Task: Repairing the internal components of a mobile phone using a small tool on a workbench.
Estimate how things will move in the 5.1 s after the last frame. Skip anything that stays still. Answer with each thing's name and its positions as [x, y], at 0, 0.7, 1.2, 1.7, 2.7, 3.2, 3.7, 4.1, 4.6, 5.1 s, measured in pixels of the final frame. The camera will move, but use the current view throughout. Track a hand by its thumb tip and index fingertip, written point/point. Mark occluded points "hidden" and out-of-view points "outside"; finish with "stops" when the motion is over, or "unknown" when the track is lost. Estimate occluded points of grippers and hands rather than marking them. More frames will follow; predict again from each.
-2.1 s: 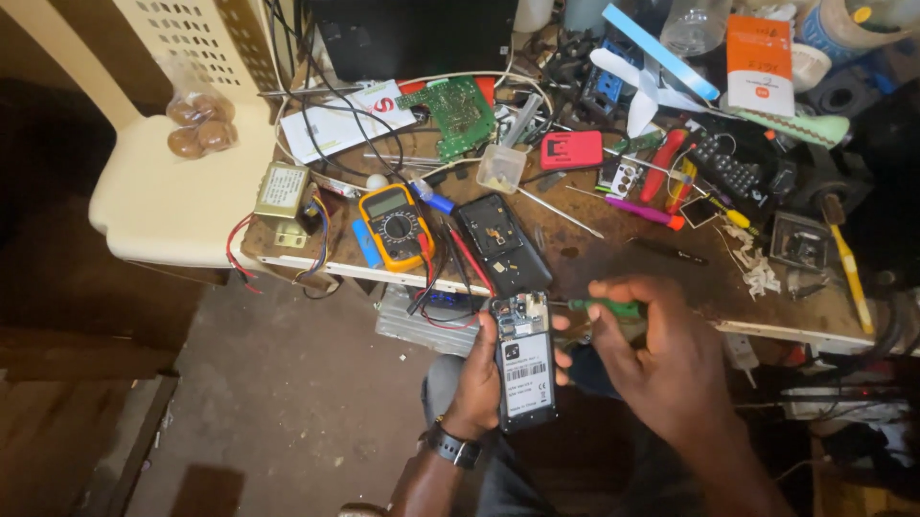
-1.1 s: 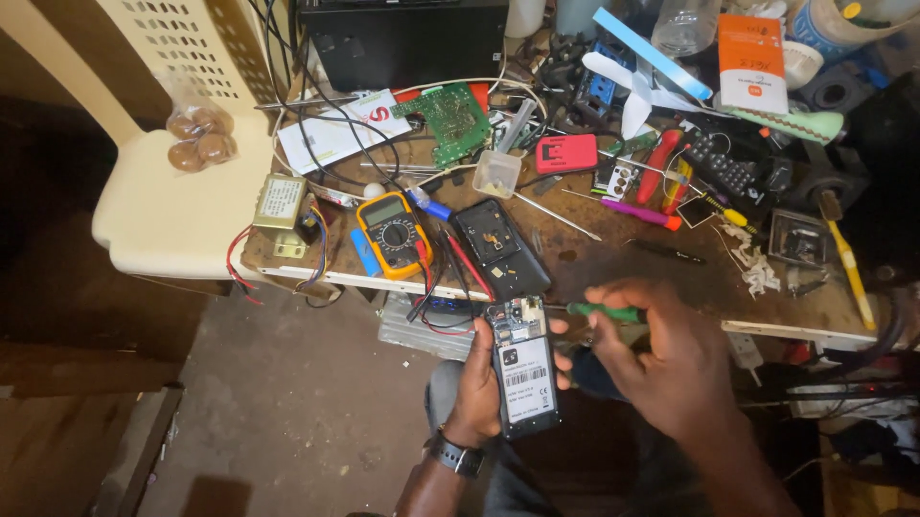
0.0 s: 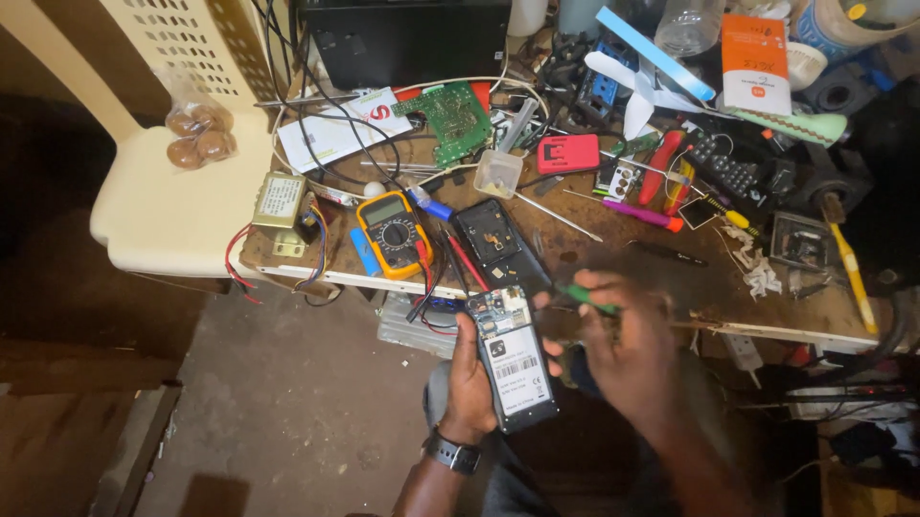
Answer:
opened mobile phone: [512, 358] [508, 354] [518, 365] [519, 370] [529, 371] [540, 379] stops
green-handled screwdriver: [591, 299] [592, 329] [618, 348] [611, 351] [579, 359] [604, 347] [599, 347] [598, 344] [601, 355] [594, 349]
left hand: [457, 319]/[544, 301] [454, 315]/[529, 286] [466, 319]/[559, 321] [469, 322]/[535, 289] [491, 332]/[535, 291] [505, 336]/[550, 303] [495, 336]/[546, 304] [494, 335]/[551, 303] [480, 340]/[551, 306] [479, 342]/[554, 306]
right hand: [586, 311]/[587, 301] [593, 341]/[597, 329] [624, 368]/[658, 354] [615, 372]/[651, 360] [587, 374]/[605, 359] [595, 345]/[607, 338] [592, 350]/[599, 341] [585, 347]/[594, 335] [583, 352]/[594, 347] [586, 365]/[601, 346]

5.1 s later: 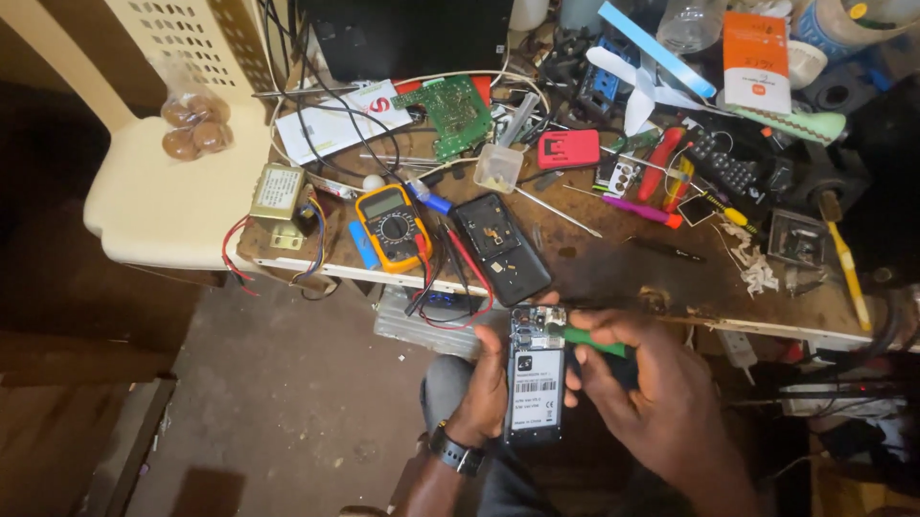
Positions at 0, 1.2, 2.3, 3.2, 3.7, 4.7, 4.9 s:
opened mobile phone: [536, 373] [535, 370] [508, 349] [512, 356] stops
green-handled screwdriver: [594, 340] [597, 335] [573, 314] [621, 343] [654, 347] [632, 337] [635, 344]
left hand: [478, 333]/[553, 298] [475, 330]/[550, 296] [439, 313]/[533, 285] [445, 316]/[557, 309] [447, 315]/[543, 294] stops
right hand: [585, 356]/[601, 337] [596, 351]/[621, 340] [577, 334]/[577, 328] [631, 363]/[663, 354] [674, 354]/[710, 340] [656, 337]/[678, 323] [658, 345]/[679, 332]

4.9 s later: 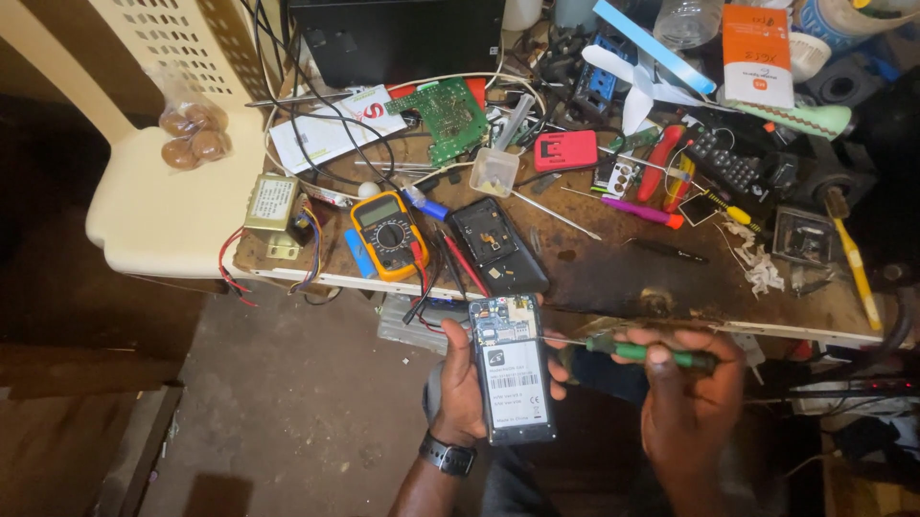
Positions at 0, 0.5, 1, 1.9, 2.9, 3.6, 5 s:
opened mobile phone: [512, 369] [506, 363] [517, 370] [522, 374] [532, 379] [539, 386] [543, 389]
green-handled screwdriver: [634, 352] [614, 356] [574, 369] [577, 374] hidden hidden [610, 384]
left hand: [445, 323]/[541, 302] [443, 323]/[531, 299] [454, 330]/[565, 342] [468, 339]/[564, 345] [491, 348]/[567, 348] [511, 358]/[578, 370] [509, 350]/[583, 369]
right hand: [658, 353]/[679, 340] [624, 371]/[639, 367] [594, 390]/[573, 346] [589, 397]/[567, 358] [573, 372]/[578, 374] [574, 359]/[577, 395] [593, 339]/[593, 377]

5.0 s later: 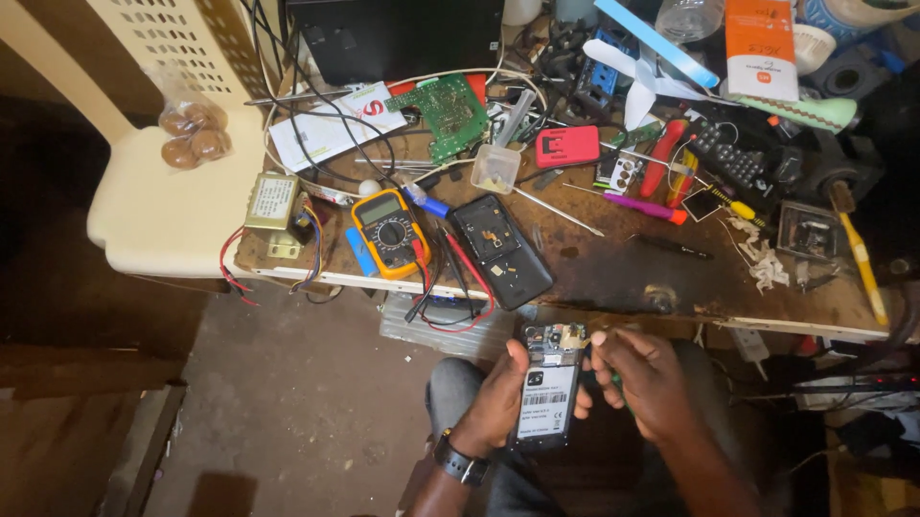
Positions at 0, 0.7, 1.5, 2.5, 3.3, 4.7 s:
green-handled screwdriver: [615, 381] [611, 387] [605, 394] [606, 423] [595, 419] [596, 424]
left hand: [513, 347]/[587, 366] [496, 334]/[576, 357] [510, 340]/[584, 372] [516, 360]/[532, 381] [516, 358]/[565, 345] [492, 339]/[561, 338]
right hand: [598, 336]/[598, 373] [584, 357]/[585, 344] [593, 344]/[584, 343] [567, 359]/[578, 360] [562, 354]/[571, 352] [569, 363]/[570, 351]

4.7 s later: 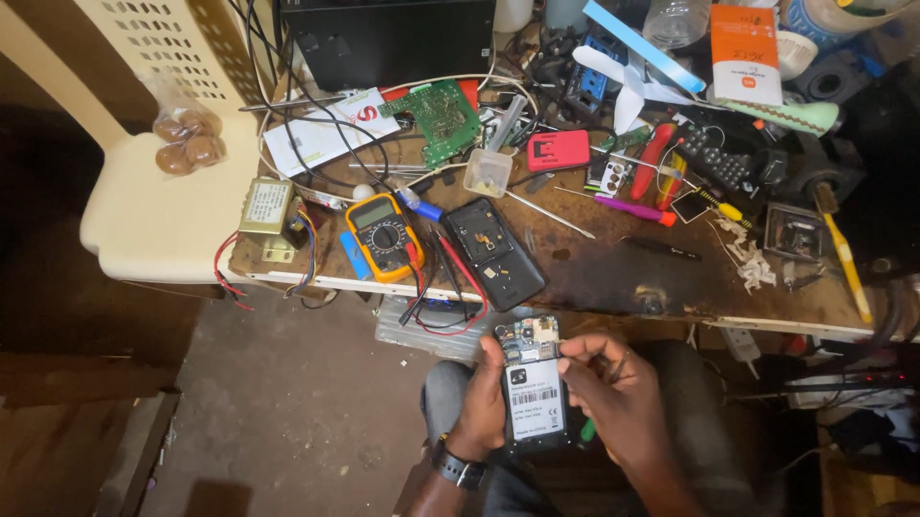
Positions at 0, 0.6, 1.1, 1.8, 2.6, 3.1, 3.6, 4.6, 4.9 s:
opened mobile phone: [533, 385] [530, 380] [548, 361] [535, 382] [534, 383] [534, 381] [542, 378] [538, 394] [533, 388]
green-handled screwdriver: [589, 422] [606, 421] [624, 350] [646, 266] stops
thin black tweezers: hidden hidden hidden hidden hidden hidden hidden [573, 326] [604, 392]
small white remote with dark buttons: [611, 178] [611, 178] [611, 178] [611, 178] [611, 178] [617, 171] [636, 136] stops
left hand: [487, 340]/[555, 339] [480, 333]/[555, 339] [560, 383]/[555, 321] [490, 333]/[553, 336] [530, 346]/[554, 338] [532, 349]/[550, 341] [539, 352]/[539, 329] [542, 350]/[532, 326] [530, 342]/[514, 320]
right hand: [563, 363]/[564, 351] [583, 356]/[572, 351] [590, 282]/[621, 288] [650, 247]/[644, 233] [651, 179]/[636, 156] [641, 164]/[635, 155] [725, 179]/[732, 137] [561, 356]/[555, 335] [590, 398]/[582, 376]

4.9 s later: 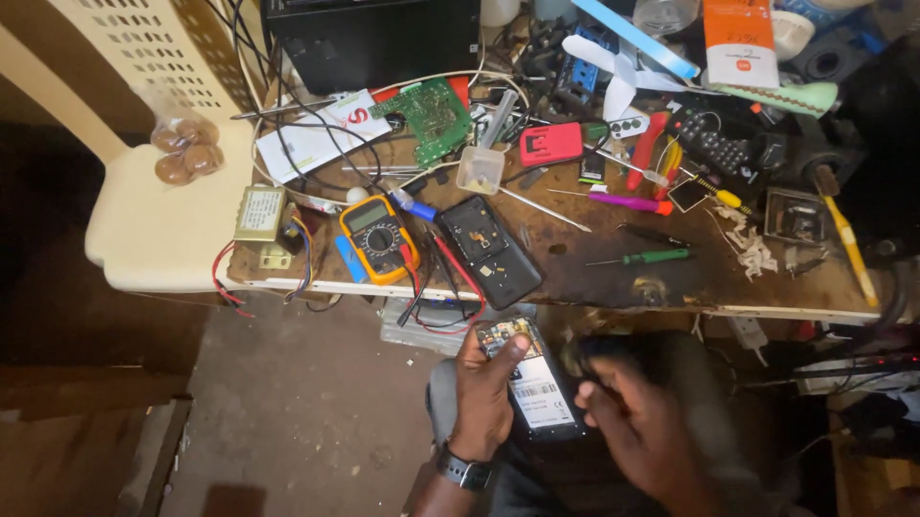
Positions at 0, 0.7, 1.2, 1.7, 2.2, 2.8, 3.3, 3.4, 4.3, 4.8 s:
opened mobile phone: [530, 383] [532, 381] [531, 380] [530, 380] [530, 380] [533, 381] [531, 381] [532, 381] [540, 402] [544, 412]
thin black tweezers: [602, 385] [575, 381] [573, 379] [572, 379] [571, 378] [572, 380] [575, 382] [575, 381] [633, 406] [644, 378]
left hand: [526, 338]/[510, 315] [528, 336]/[511, 331] [528, 337]/[511, 337] [528, 336]/[510, 336] [524, 334]/[510, 330] [527, 336]/[512, 329] [526, 336]/[512, 333] [526, 336]/[512, 335] [529, 352]/[513, 347] [498, 346]/[536, 348]
right hand: [588, 391]/[581, 369] [573, 403]/[577, 397] [569, 405]/[577, 393] [568, 399]/[572, 397] [571, 401]/[578, 393] [570, 401]/[577, 395] [573, 405]/[580, 395] [572, 404]/[580, 396] [649, 417]/[610, 378] [628, 378]/[601, 353]

